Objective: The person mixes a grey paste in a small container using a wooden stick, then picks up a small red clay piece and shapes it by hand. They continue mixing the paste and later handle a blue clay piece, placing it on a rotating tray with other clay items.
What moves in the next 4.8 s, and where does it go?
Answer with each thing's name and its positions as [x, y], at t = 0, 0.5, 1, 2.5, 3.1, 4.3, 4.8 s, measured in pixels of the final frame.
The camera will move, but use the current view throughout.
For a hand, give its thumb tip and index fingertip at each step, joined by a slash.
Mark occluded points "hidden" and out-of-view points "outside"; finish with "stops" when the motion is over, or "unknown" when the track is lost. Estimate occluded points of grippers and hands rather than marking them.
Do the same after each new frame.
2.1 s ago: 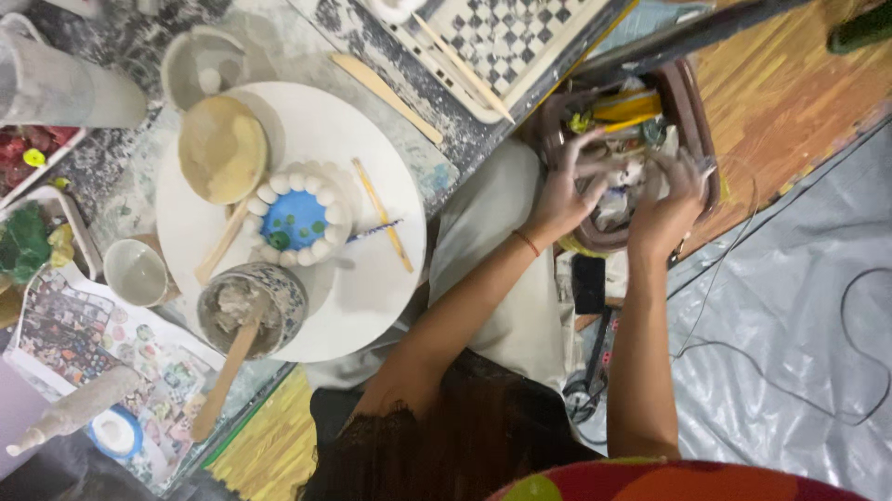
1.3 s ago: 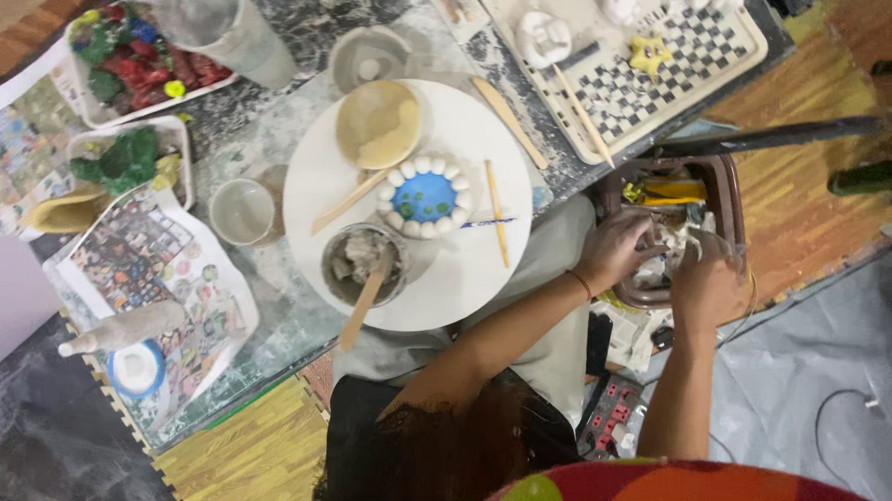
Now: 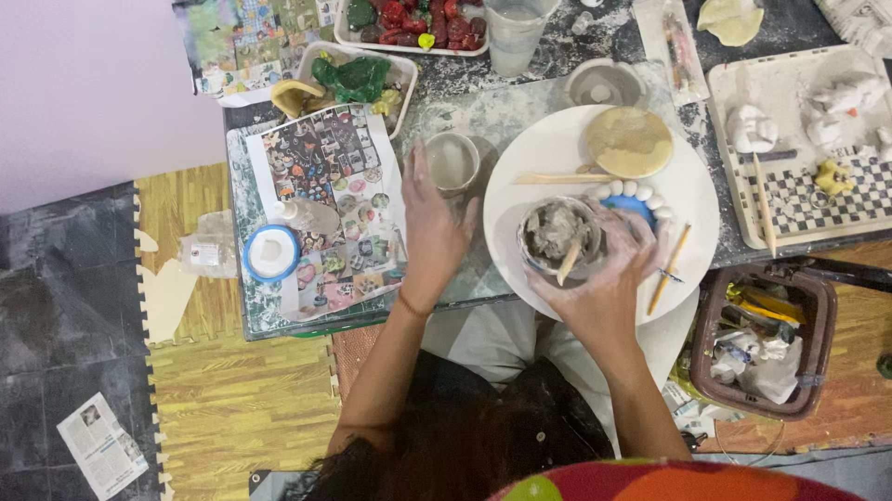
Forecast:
small paper cup: [452, 161] [465, 169] [544, 206] [626, 213] [456, 154] [460, 144] [460, 144]
small container of grey paste: [560, 237] [571, 248] [571, 248] [571, 248] [567, 235] [610, 220] outside
wooden stirring stick: [569, 259] [579, 256] [601, 260] [622, 294] [602, 275] [662, 253] hidden
left hand: [477, 203]/[417, 145] [488, 212]/[429, 129] [523, 251]/[548, 159] [565, 230]/[635, 230] [489, 178]/[415, 127] [563, 136]/[555, 119] outside
right hand: [528, 275]/[586, 210] [577, 259]/[583, 252] [602, 267]/[600, 258] [601, 271]/[616, 268] [538, 274]/[582, 224] [578, 267]/[663, 174] outside

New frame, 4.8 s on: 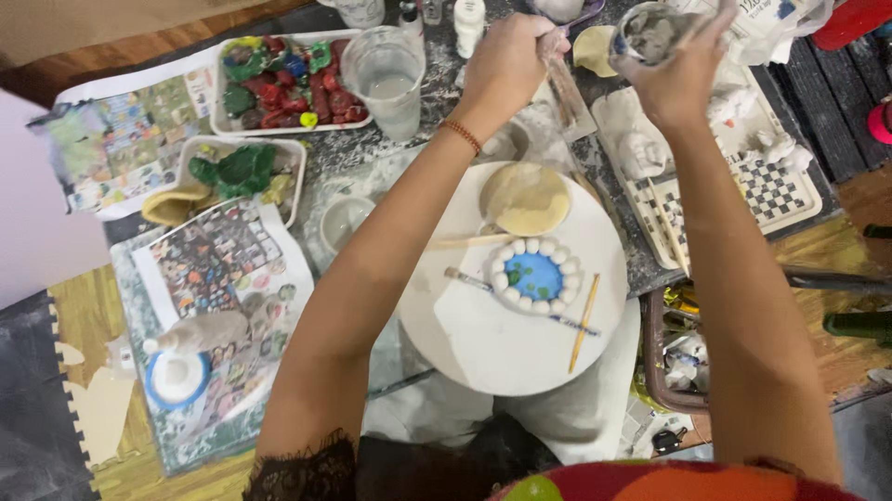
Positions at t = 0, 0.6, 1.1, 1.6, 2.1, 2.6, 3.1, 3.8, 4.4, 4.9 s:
round yellow sponge: [527, 198] [527, 198] [534, 186] [509, 155] [492, 147] stops
blue clay dish with white beaded rim: [534, 276] [534, 276] [534, 276] [534, 276] [564, 266] [594, 203] [627, 202] [602, 209] [583, 225] [561, 235]
blue paintbrush: [523, 302] [523, 302] [523, 302] [523, 302] [523, 302] [517, 273] [512, 252] [446, 189] [382, 173] [349, 74]
wooden sculpting tools: [467, 241] [467, 241] [467, 241] [467, 241] [467, 241] [514, 243] [489, 271] [403, 235] [397, 230] [341, 108]
left hand: [560, 45]/[558, 40] [565, 81]/[567, 59] [526, 209]/[527, 152] [481, 311]/[479, 253] [474, 302]/[478, 241] [510, 286]/[499, 214] [463, 272]/[464, 255] [414, 244]/[429, 242] [399, 215]/[416, 196] [318, 69]/[331, 80]
right hand: [599, 44]/outside [618, 91]/[720, 30] [524, 204]/[549, 145] [548, 220]/[571, 164] [536, 298]/[599, 226] [561, 233]/[640, 170] [589, 225]/[660, 192] [567, 237]/[633, 196] [550, 256]/[607, 212] [528, 265]/[590, 215]

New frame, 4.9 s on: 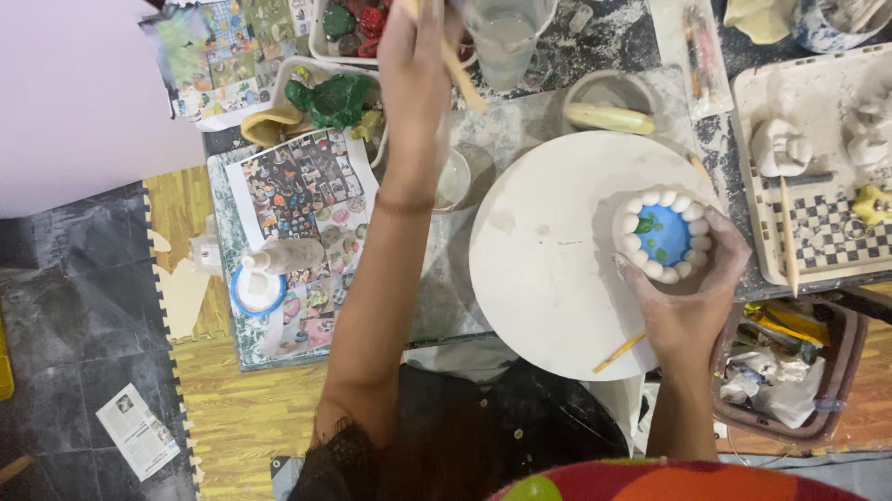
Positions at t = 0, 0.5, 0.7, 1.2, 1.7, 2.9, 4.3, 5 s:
blue clay dish with white beaded rim: [663, 237] [654, 235] [657, 237] [648, 237] [655, 241] [663, 309] [653, 251] [649, 279]
blue paintbrush: [467, 21] [493, 14] [469, 18] [515, 1] [515, 1] [515, 1] [515, 1] hidden
wooden sculpting tools: [449, 58] [463, 49] [469, 44] [485, 33] [543, 103] [557, 112] stops
left hand: [435, 11]/[446, 25] outside/[445, 6] outside [481, 77]/[477, 71] [535, 135]/[531, 90] [611, 311]/[630, 280] [625, 231]/[647, 200] [643, 282]/[649, 267]
right hand: [618, 263]/[707, 223] [612, 262]/[700, 220] [613, 263]/[701, 222] [606, 267]/[694, 218] [611, 270]/[699, 223] [629, 345]/[755, 308] [694, 265]/[714, 258] [679, 286]/[689, 265]

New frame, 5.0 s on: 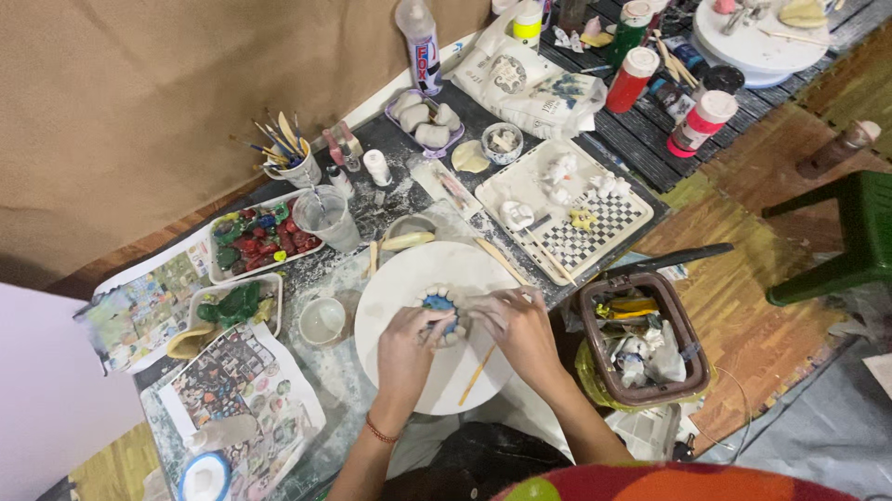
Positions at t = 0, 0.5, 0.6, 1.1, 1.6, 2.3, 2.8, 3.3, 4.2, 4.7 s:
blue clay dish with white beaded rim: [440, 315] [445, 313] [428, 341] stops
blue acrylic paint tube: [672, 97] [672, 97] [672, 97] [672, 97] [672, 97] [688, 81] [700, 68] [653, 22] [507, 124] [389, 250]
left hand: [446, 321]/[445, 310] [429, 297]/[423, 264] [453, 277]/[453, 238] [630, 147]/[670, 116] [661, 117]/[686, 100] [681, 98]/[696, 87] [659, 125]/[671, 111] [642, 120]/[645, 111] [514, 155]/[489, 128] [407, 293]/[370, 238]
right hand: [480, 318]/[476, 301] [512, 317]/[499, 292] [521, 308]/[508, 277] [713, 103]/[711, 95] [721, 43]/[721, 42] unknown

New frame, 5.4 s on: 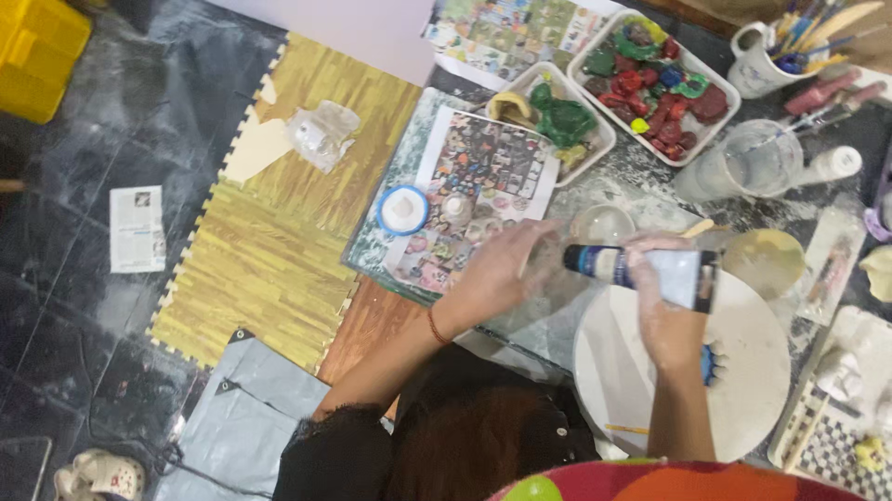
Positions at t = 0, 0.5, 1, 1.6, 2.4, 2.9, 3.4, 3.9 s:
blue acrylic paint tube: [641, 271] [633, 300] [653, 319] [703, 326] [729, 293] [692, 219] [664, 220] [605, 205]
grey clay lump: outside outside outside outside outside outside outside [744, 181]
left hand: [554, 270]/[561, 223] [595, 286]/[605, 261] [630, 328]/[640, 298] [683, 367]/[692, 315] [735, 323]/[724, 285] [704, 257]/[696, 233] [667, 256]/[662, 227] [624, 248]/[621, 220]
right hand: [637, 257]/[641, 252] [645, 290]/[649, 273] [691, 330]/[708, 289] [737, 356]/[834, 318] [868, 333]/[877, 283] outside outside [768, 159]/[774, 145]

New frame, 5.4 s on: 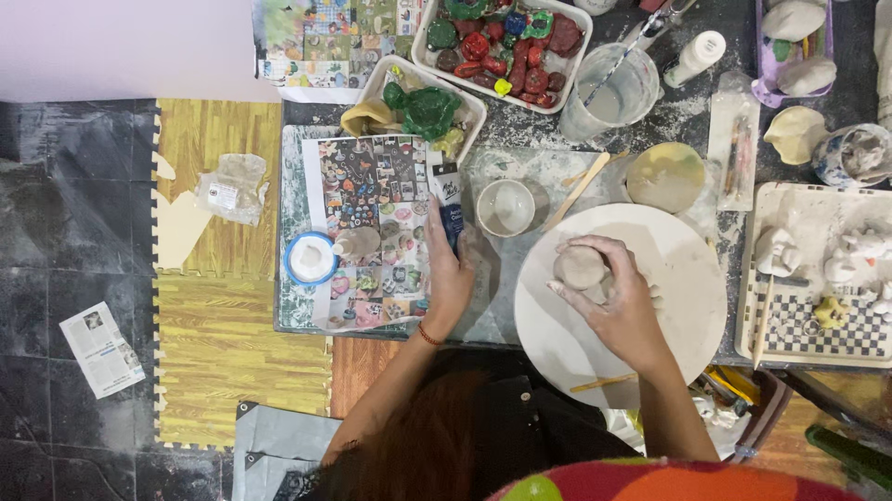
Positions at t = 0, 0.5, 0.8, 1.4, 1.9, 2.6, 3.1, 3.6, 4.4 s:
grey clay lump: [580, 269] [551, 254] [556, 260] [550, 261] [644, 258] [705, 263] [580, 212] [473, 176] [498, 186]
left hand: [468, 241]/[432, 199] [512, 251]/[518, 208] [523, 240]/[546, 205] [501, 227]/[565, 210] [650, 223]/[687, 211] [722, 249]/[730, 251] [573, 204]/[581, 192] [493, 187]/[477, 158] [517, 200]/[502, 165]
right hand: [555, 287]/[580, 242] [525, 265]/[539, 228] [530, 254]/[540, 242] [518, 255]/[542, 242] [630, 251]/[671, 223] [750, 281]/[788, 240] [681, 277]/[683, 236] [592, 242]/[600, 223] [682, 191]/[689, 172]

